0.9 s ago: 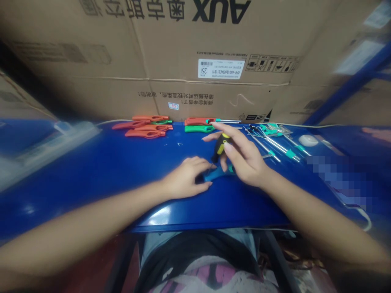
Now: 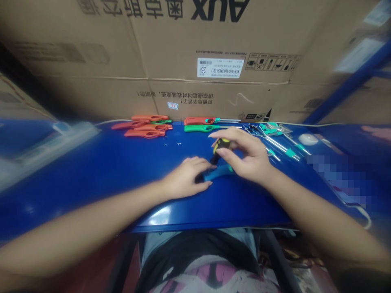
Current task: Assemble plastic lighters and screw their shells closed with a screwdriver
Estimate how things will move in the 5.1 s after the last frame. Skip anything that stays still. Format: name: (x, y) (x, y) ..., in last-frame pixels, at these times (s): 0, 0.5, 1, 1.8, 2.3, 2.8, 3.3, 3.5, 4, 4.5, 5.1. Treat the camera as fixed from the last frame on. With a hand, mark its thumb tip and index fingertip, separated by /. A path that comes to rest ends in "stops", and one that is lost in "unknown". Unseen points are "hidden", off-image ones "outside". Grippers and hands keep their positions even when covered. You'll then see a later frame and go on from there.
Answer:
right hand: (220, 151)/(210, 136) (221, 155)/(209, 140) (221, 155)/(206, 135) (222, 153)/(206, 138) (216, 148)/(213, 138) (217, 152)/(213, 140) (223, 146)/(209, 130) (215, 155)/(211, 140) (218, 157)/(210, 143) (222, 154)/(212, 136) (227, 146)/(212, 130)

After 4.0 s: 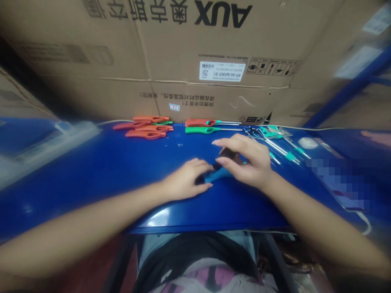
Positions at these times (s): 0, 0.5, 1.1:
right hand: (219, 159)/(211, 145) (223, 156)/(213, 138) (228, 148)/(214, 132)

